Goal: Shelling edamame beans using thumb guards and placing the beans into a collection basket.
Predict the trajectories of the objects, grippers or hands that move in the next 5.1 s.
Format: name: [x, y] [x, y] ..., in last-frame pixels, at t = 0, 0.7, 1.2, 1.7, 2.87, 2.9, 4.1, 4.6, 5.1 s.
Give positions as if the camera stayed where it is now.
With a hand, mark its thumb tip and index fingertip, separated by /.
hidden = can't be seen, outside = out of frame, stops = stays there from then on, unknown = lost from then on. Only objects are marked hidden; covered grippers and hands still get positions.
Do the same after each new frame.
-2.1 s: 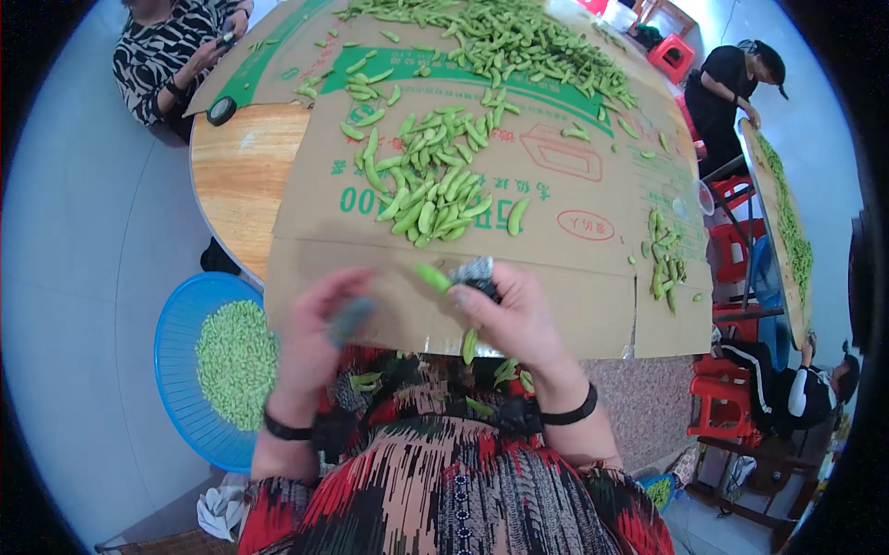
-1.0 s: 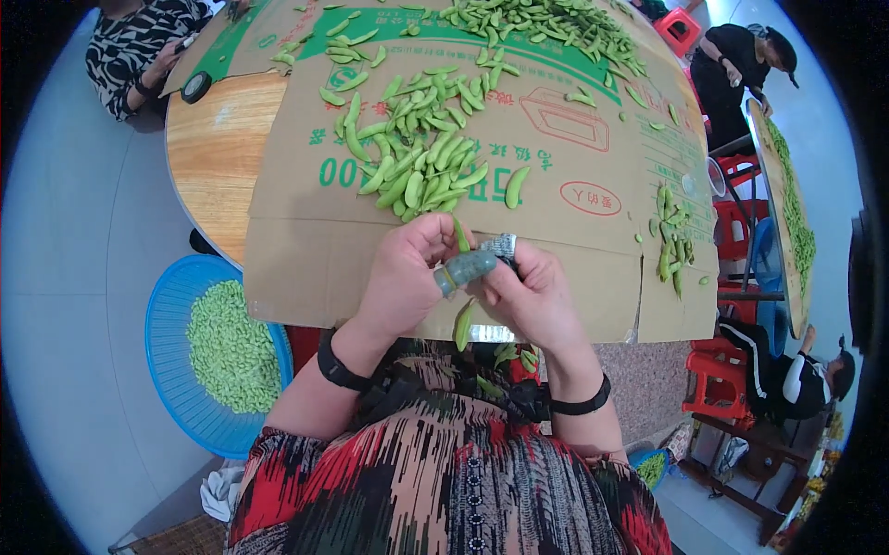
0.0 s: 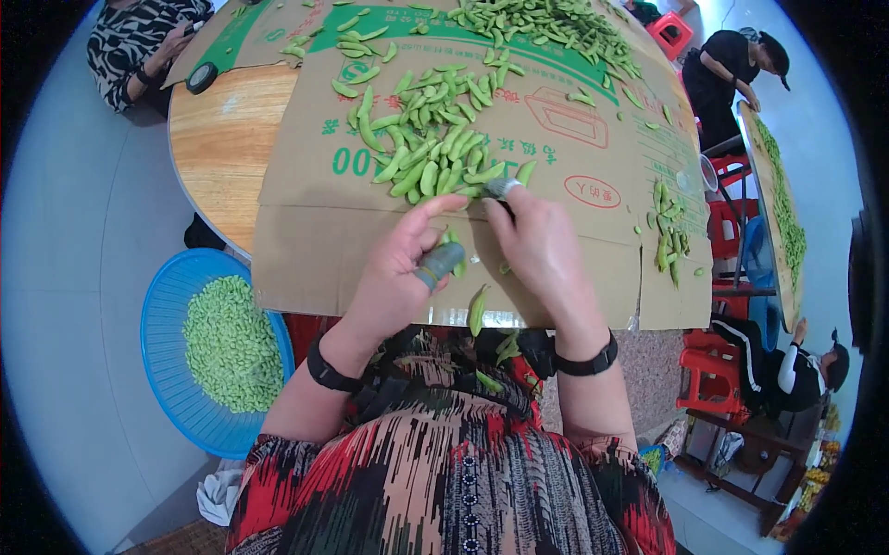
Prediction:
green edamame pod: [474, 191] [459, 292] hidden hidden hidden hidden hidden hidden hidden
green edamame pod: hidden hidden [466, 206] [464, 248] [471, 206] [474, 207] hidden hidden hidden
green edamame pod: hidden hidden hidden hidden hidden hidden [474, 280] [439, 277] [451, 299]
left hand: [454, 260]/[463, 203] [458, 286]/[490, 243] [443, 267]/[460, 248] [446, 241]/[461, 219] [469, 231]/[476, 200] [468, 231]/[474, 201] [463, 252]/[474, 240] [452, 254]/[448, 237] [440, 277]/[464, 269]
right hand: [489, 209]/[500, 210] [464, 268]/[461, 264] [486, 210]/[496, 201] [486, 252]/[470, 264] [475, 242]/[481, 250] [476, 241]/[482, 249] [482, 276]/[484, 298] [460, 262]/[464, 272] [479, 224]/[482, 213]

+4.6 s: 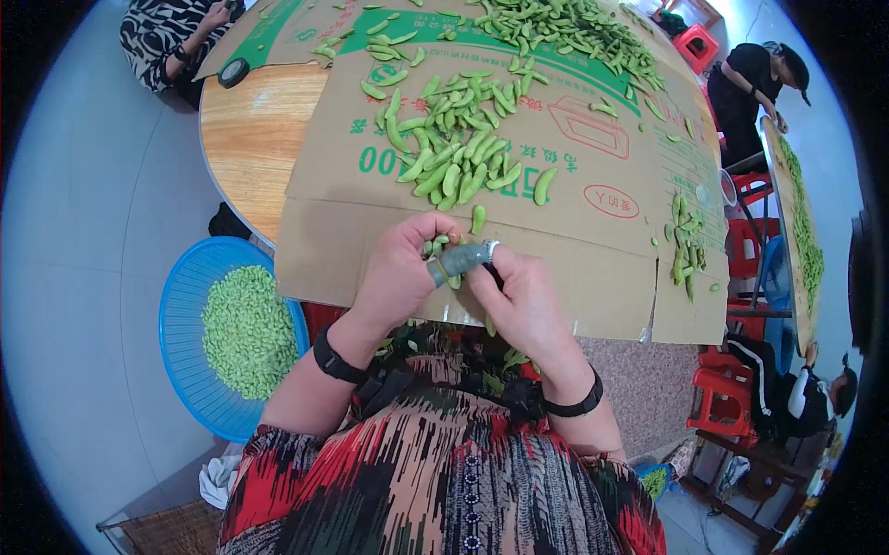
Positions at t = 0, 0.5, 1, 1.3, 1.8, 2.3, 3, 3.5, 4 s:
green edamame pod: [454, 275] [465, 296] [477, 294] stops
green edamame pod: [478, 219] [479, 217] [462, 232] [470, 228] [489, 238] [481, 247] hidden hidden hidden
curved green edamame pod: [543, 187] [543, 187] [543, 187] [543, 187] [543, 187] [546, 182] [494, 241] [495, 248] [497, 217]
handful of shelled beans: [433, 247] [431, 243] [429, 239] [440, 240] [458, 240] hidden hidden [464, 239] [478, 226]
left hand: [469, 254]/[467, 238] [457, 277]/[480, 270] [454, 250]/[458, 226] [457, 237]/[462, 222] [487, 251]/[488, 230] [468, 263]/[495, 242] [483, 239]/[492, 224] [492, 241]/[497, 237] [513, 238]/[507, 221]
right hand: [476, 263]/[480, 273] [497, 228]/[500, 217] [483, 250]/[468, 244] [494, 251]/[466, 255] [498, 252]/[486, 261] [543, 194]/[561, 203] [513, 259]/[507, 272] [509, 263]/[498, 278] [518, 247]/[521, 251]

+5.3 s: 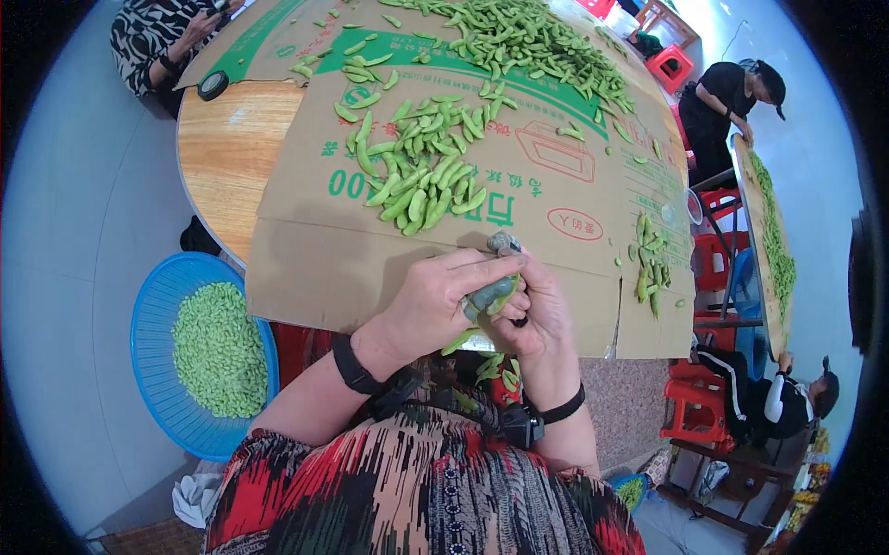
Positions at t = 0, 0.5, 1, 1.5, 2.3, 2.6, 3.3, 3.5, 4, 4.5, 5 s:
green edamame pod: [503, 296] [524, 251] hidden hidden hidden hidden hidden hidden hidden hidden hidden
green edamame pod: [471, 203] [471, 203] [474, 200] [487, 230] [469, 253] [471, 245] [476, 269] [483, 280] [498, 287] hidden hidden
handful of shelled beans: hidden hidden [421, 250] hidden hidden [447, 259] [458, 273] [465, 282] [458, 265] [410, 247] [427, 250]
left hand: [495, 293]/[518, 260] [480, 282]/[491, 260] [423, 218]/[434, 222] [463, 250]/[479, 224] [459, 256]/[464, 246] [482, 263]/[486, 252] [486, 278]/[486, 238] [490, 289]/[499, 245] [476, 283]/[487, 263] [406, 213]/[421, 213] [448, 252]/[464, 226]
right hand: [518, 251]/[514, 252] [549, 231]/[549, 226] [465, 219]/[506, 218] [512, 248]/[507, 252] [489, 267]/[478, 276] [487, 267]/[485, 283] [498, 263]/[496, 260] [507, 267]/[502, 264] [516, 270]/[511, 278] [492, 253]/[497, 247] [485, 253]/[500, 254]

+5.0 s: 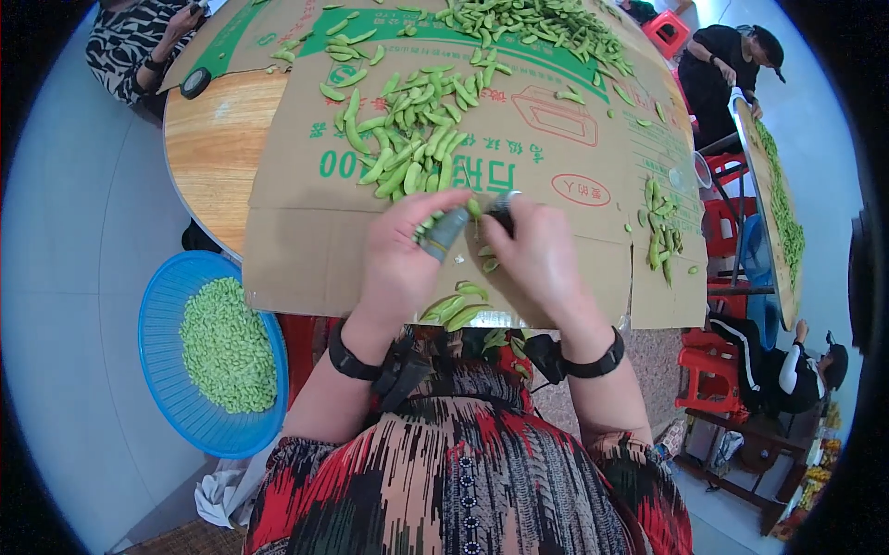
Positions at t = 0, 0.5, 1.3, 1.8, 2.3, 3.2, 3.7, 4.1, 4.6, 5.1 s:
green edamame pod: [474, 208] [473, 221] [478, 223] [483, 261] hidden hidden hidden hidden hidden hidden
green edamame pod: hidden hidden hidden hidden hidden [480, 220] [471, 240] [475, 248] [465, 233] [511, 239]
handful of shelled beans: [426, 225] [432, 226] [444, 226] [421, 221] [457, 242] [430, 246] [428, 228] [436, 229] [443, 232] [418, 243]
left hand: [448, 226]/[463, 197] [464, 232]/[464, 214] [466, 229]/[469, 219] [449, 231]/[453, 205] [487, 245]/[476, 214] [445, 212]/[459, 195] [457, 239]/[461, 222] [468, 234]/[469, 223] [484, 240]/[473, 222] [423, 223]/[439, 193]
right hand: [488, 224]/[505, 225] [516, 228]/[501, 245] [491, 241]/[486, 256] [504, 252]/[501, 249] [501, 235]/[496, 232] [497, 233]/[509, 220] [499, 245]/[485, 265] [493, 247]/[476, 256] [490, 246]/[481, 252] [509, 203]/[510, 213]

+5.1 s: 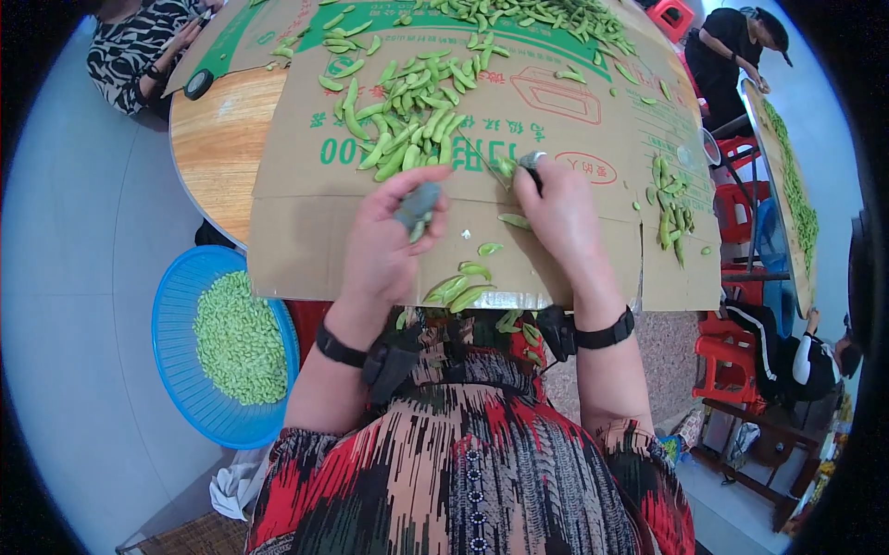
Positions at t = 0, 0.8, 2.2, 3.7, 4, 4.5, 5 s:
green edamame pod: hidden hidden [492, 234] [549, 256] [514, 243] [518, 246] [547, 273]
left hand: [421, 206]/[437, 176] [329, 205]/[317, 159] [484, 216]/[492, 211] [511, 262]/[526, 236] [486, 228]/[500, 218] [490, 251]/[506, 233] [486, 227]/[499, 217]
right hand: [509, 184]/[512, 195] [472, 164]/[475, 156] [505, 241]/[491, 255] [532, 224]/[518, 211] [526, 208]/[521, 192] [524, 209]/[521, 202] [545, 240]/[532, 221]

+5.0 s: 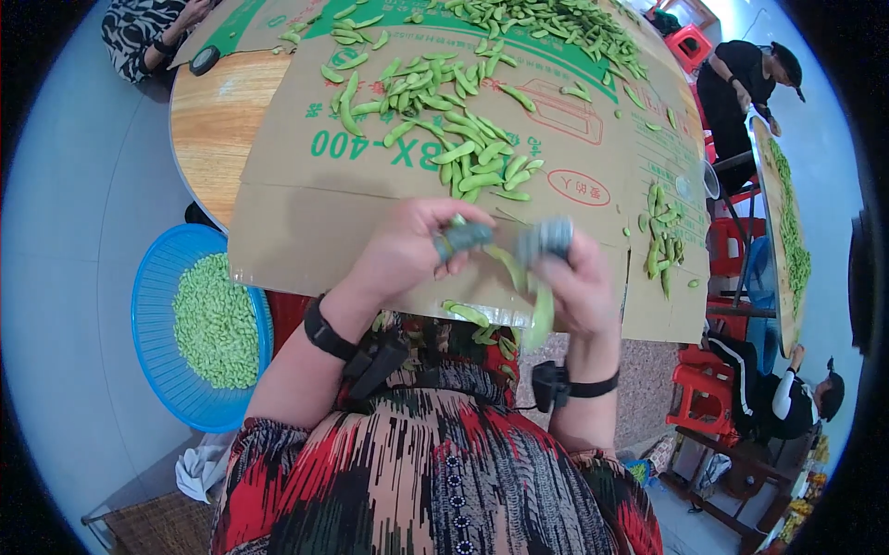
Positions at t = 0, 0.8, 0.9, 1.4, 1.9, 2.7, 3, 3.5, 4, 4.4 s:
green edamame pod: hidden [480, 202] [485, 213] [474, 216] [469, 221] [448, 258] [444, 258] [461, 403] hidden hidden
green edamame pod: hidden hidden hidden hidden hidden hidden [438, 213] [439, 213] [452, 224] [456, 226]
handful of shelled beans: [456, 222] [439, 219] [438, 219] [434, 216] [440, 228] [420, 255] hidden hidden hidden [419, 224]
left hand: [472, 237]/[486, 229] [471, 227]/[488, 203] [469, 224]/[487, 198] [461, 223]/[477, 209] [471, 235]/[476, 217] [431, 257]/[429, 205] [437, 266]/[442, 248] [389, 230]/[405, 214] [453, 243]/[461, 226] [457, 228]/[463, 220]
right hand: [531, 257]/[519, 237] [506, 213]/[509, 210] [504, 218]/[494, 217] [500, 232]/[486, 253] [486, 235]/[472, 244] [463, 223]/[477, 229] [456, 246]/[464, 256] [458, 250]/[467, 237] [492, 228]/[478, 243] [489, 243]/[475, 268]

